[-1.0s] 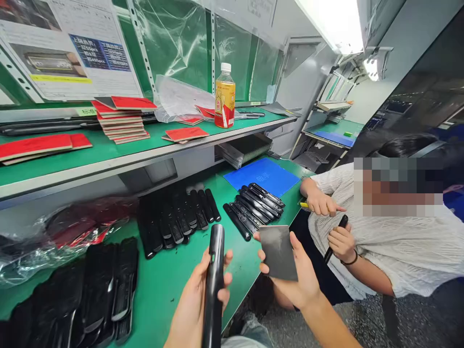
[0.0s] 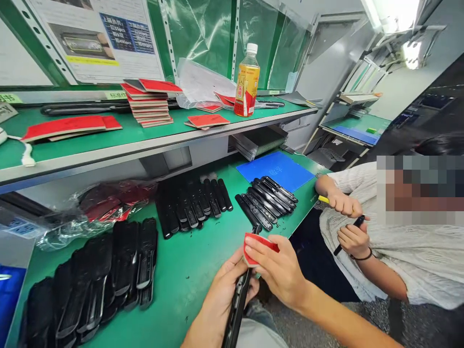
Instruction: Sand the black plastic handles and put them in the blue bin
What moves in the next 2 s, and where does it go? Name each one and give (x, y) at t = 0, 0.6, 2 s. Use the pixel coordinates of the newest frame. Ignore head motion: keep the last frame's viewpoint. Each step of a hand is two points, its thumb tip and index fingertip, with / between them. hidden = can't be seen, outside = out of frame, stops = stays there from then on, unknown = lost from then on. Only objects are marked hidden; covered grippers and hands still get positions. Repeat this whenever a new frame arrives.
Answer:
black plastic handle: (241, 292) (236, 291) (216, 268)
red and grey sanding pad: (260, 249) (283, 253) (291, 247)
left hand: (253, 262)/(251, 246) (237, 266)/(249, 250) (221, 252)/(229, 242)
right hand: (251, 290)/(239, 279) (286, 234)/(275, 223) (291, 227)/(280, 224)

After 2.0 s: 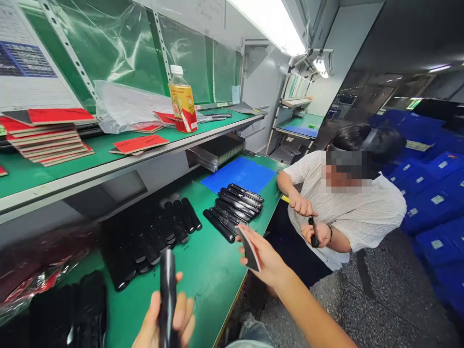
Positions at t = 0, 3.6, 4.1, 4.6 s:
black plastic handle: (167, 304) (187, 291) (178, 309) (177, 303)
red and grey sanding pad: (249, 248) hidden (233, 264) (204, 339)
left hand: (171, 283)/(184, 267) (175, 254)/(172, 255) (169, 259)/(165, 260) (168, 262)/(163, 263)

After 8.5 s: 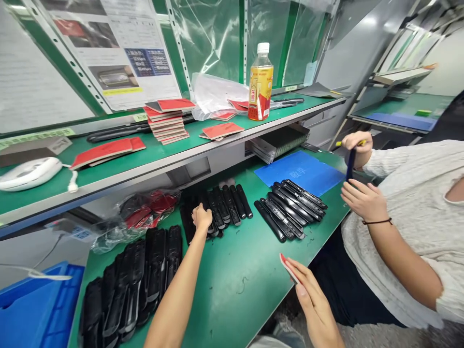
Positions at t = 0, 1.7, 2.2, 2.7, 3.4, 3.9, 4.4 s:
black plastic handle: hidden (279, 297) (263, 308) (268, 303) (262, 309) (257, 310) (252, 312)
red and grey sanding pad: (291, 271) (284, 347) (312, 262) (280, 333) (308, 263) (316, 260) (319, 241)
left hand: (209, 205)/(203, 202) (282, 276)/(289, 272) (260, 267)/(265, 266) (272, 277)/(268, 258) (259, 282)/(278, 272) unknown
right hand: (297, 286)/(286, 264) outside/(271, 345) (323, 279)/(304, 254) outside/(275, 324) (312, 247)/(301, 229) (296, 248)/(296, 213) (311, 234)/(320, 215)

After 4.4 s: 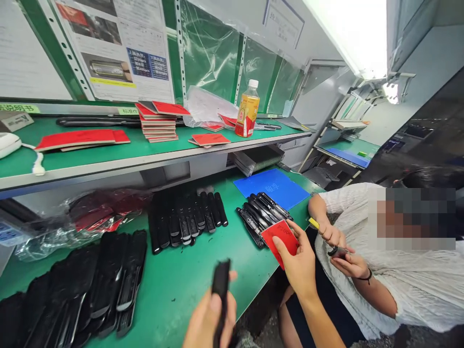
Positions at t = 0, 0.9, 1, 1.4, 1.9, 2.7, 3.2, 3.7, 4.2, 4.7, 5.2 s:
black plastic handle: (219, 307) (204, 290) (196, 298) (212, 293) (205, 289) (194, 259) (203, 266) (199, 264) (210, 277) (220, 285) (190, 275)
red and grey sanding pad: (281, 242) (249, 260) (245, 262) (262, 295) outside (254, 303) (263, 301) (275, 298) (272, 302) (249, 317) (253, 326)
left hand: (207, 274)/(218, 267) (193, 253)/(188, 264) (190, 250)/(190, 257) (209, 240)/(223, 237) (207, 239)/(216, 238) (192, 245)/(197, 255) (208, 249)/(205, 259) (190, 250)/(204, 242) (212, 255)/(220, 244) (225, 261)/(232, 247) (184, 248)/(189, 251)

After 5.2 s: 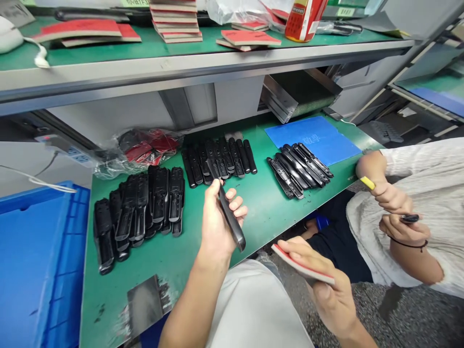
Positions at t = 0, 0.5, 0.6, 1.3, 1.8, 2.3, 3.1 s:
black plastic handle: (225, 206) (228, 212) (229, 212) (235, 213) (222, 208) (218, 228) (147, 288)
red and grey sanding pad: (303, 266) (303, 267) (308, 265) (282, 262) (269, 230) (257, 210) (258, 210)
left hand: (218, 182)/(223, 185) (230, 192)/(222, 200) (230, 193)/(224, 198) (227, 187)/(239, 177) (223, 191)/(231, 184) (226, 214)/(221, 214) (155, 267)/(148, 260)
right hand: (321, 288)/(293, 258) (322, 285)/(290, 250) (334, 276)/(288, 241) (295, 254)/(281, 233) (275, 229)/(276, 217) (271, 220)/(272, 212) (203, 262)/(200, 256)

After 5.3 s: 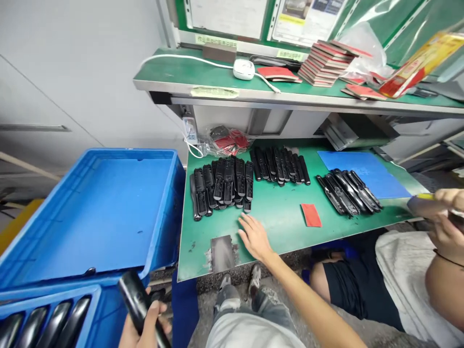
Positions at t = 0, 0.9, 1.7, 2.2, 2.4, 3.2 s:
black plastic handle: (147, 319) hidden (297, 226) (312, 218) (338, 226) (343, 224)
red and grey sanding pad: (311, 216) (311, 216) (330, 234) (342, 266) (354, 255) (364, 221)
right hand: (241, 233)/(239, 223) (310, 235)/(305, 226) (356, 233)/(332, 221) (358, 270)/(371, 252) (364, 271)/(375, 251) (387, 232)/(383, 215)

